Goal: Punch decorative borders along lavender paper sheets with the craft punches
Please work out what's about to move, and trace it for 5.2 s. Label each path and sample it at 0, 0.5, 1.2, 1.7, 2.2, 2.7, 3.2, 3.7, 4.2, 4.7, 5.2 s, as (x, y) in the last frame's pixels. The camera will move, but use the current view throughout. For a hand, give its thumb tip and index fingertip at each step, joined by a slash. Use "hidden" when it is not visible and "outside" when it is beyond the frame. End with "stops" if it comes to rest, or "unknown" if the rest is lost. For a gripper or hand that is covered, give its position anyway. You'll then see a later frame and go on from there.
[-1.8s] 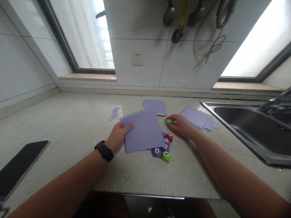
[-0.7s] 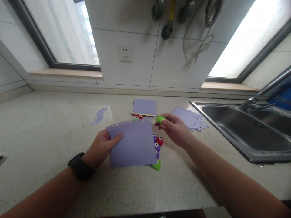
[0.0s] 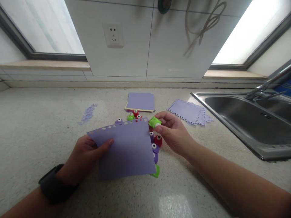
green craft punch: (155, 123) (153, 125) (151, 128) (152, 127) (152, 128) stops
right hand: (154, 129)/(155, 120) (150, 133)/(153, 122) (149, 133)/(147, 124) (151, 132)/(148, 122) (151, 133)/(149, 124) (151, 133)/(148, 124) (151, 133)/(148, 124) (150, 133)/(148, 124) (150, 133)/(149, 124) (149, 134)/(148, 125) (148, 136)/(148, 125)

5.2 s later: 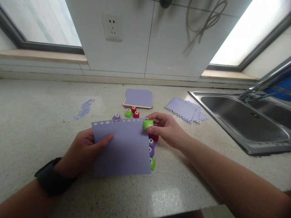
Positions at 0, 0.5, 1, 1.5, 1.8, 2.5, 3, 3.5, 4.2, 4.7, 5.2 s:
lavender paper sheet: (122, 148) (121, 149) (120, 151) (120, 151) (120, 151) (120, 150) (120, 149) (120, 147) (120, 143) (119, 141) (114, 129)
green craft punch: (148, 125) (149, 127) (151, 129) (151, 131) (151, 130) (148, 128) (150, 128) (152, 123) (151, 123) (150, 124) (152, 122)
left hand: (114, 137)/(113, 138) (114, 138)/(113, 141) (114, 137)/(114, 141) (114, 138)/(114, 139) (115, 138)/(114, 139) (115, 136)/(114, 139) (115, 135)/(113, 137) (114, 134)/(114, 134) (112, 129)/(114, 127) (110, 127)/(112, 126) (103, 123)/(106, 116)
right hand: (146, 131)/(146, 121) (146, 136)/(143, 124) (147, 142)/(147, 128) (146, 142)/(149, 130) (145, 141)/(148, 129) (142, 141)/(144, 127) (143, 139)/(145, 127) (148, 128)/(147, 120) (149, 118)/(151, 119) (149, 120)/(150, 123) (156, 114)/(158, 119)

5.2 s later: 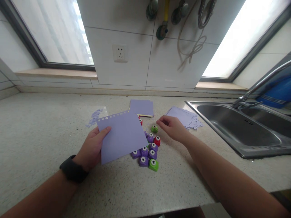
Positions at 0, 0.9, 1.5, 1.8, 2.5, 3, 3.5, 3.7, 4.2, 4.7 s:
lavender paper sheet: (122, 135) (102, 118) (104, 120) (102, 119) (102, 119) (104, 119) (105, 120) (105, 120) (107, 121) (110, 123)
green craft punch: (154, 128) (154, 133) (152, 140) stops
green craft punch: (133, 121) (133, 121) (133, 121) (133, 121) (133, 121) (133, 121) (133, 121) (134, 123) (142, 126) (146, 126)
red craft punch: (137, 118) (137, 118) (137, 118) (137, 118) (137, 118) (137, 118) (142, 123) (143, 126) (148, 132) (150, 131)
red craft punch: (140, 122) (140, 122) (140, 122) (140, 122) (140, 122) (140, 122) (140, 122) (142, 124) (148, 128) (154, 133)
left hand: (113, 129)/(115, 124) (99, 121)/(97, 115) (99, 120)/(98, 115) (97, 119)/(96, 115) (97, 119)/(96, 115) (97, 119)/(97, 116) (97, 119)/(96, 116) (97, 119)/(97, 117) (98, 120)/(99, 116) (101, 121)/(102, 117)
right hand: (157, 122)/(159, 126) (154, 129)/(154, 133) (148, 131)/(144, 128) (144, 136)/(138, 132) (144, 137)/(135, 134) (150, 125)/(145, 121) (140, 122)/(130, 117) (139, 125)/(131, 125) (144, 127)/(141, 125) (148, 125)/(148, 125)

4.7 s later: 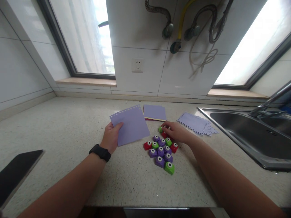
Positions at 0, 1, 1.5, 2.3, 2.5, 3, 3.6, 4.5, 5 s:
lavender paper sheet: (130, 125) (127, 123) (126, 123) (126, 123) (127, 124) (130, 126) (136, 130) (143, 137) (144, 138)
green craft punch: (161, 130) (160, 126) (157, 124) stops
left hand: (125, 122)/(123, 119) (123, 122)/(121, 120) (122, 122)/(119, 119) (121, 121)/(119, 119) (122, 121)/(120, 119) (124, 122)/(123, 119) (130, 124)/(128, 122) (140, 131)/(136, 128) (140, 132)/(138, 128)
right hand: (163, 129)/(162, 128) (165, 125)/(162, 126) (165, 129)/(159, 127) (149, 132)/(141, 127) (146, 131)/(141, 131) (147, 134)/(145, 131) (166, 121)/(166, 116) (173, 118)/(171, 115) (168, 122)/(165, 118)

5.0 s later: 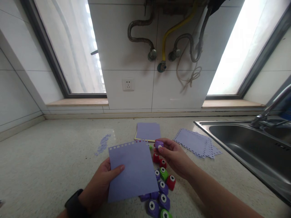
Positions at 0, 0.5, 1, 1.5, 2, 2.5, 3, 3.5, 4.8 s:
lavender paper sheet: (132, 171) (133, 172) (131, 172) (130, 173) (131, 176) (131, 178) (131, 181) (131, 181) (129, 172)
purple craft punch: (159, 145) (159, 147) (158, 150) (158, 156) (156, 156) (160, 163) (159, 169) (157, 166) (153, 155)
left hand: (126, 164)/(126, 156) (127, 165)/(127, 157) (127, 165)/(126, 159) (127, 165)/(126, 166) (126, 166)/(127, 164) (125, 166)/(123, 166) (125, 167)/(123, 166) (124, 167)/(122, 166) (123, 166)/(123, 161)
right hand: (158, 149)/(156, 142) (158, 148)/(157, 144) (156, 159)/(158, 146) (155, 165)/(157, 150) (153, 165)/(156, 151) (156, 175)/(160, 157) (155, 179)/(157, 161) (155, 178)/(155, 159) (152, 156)/(150, 151)

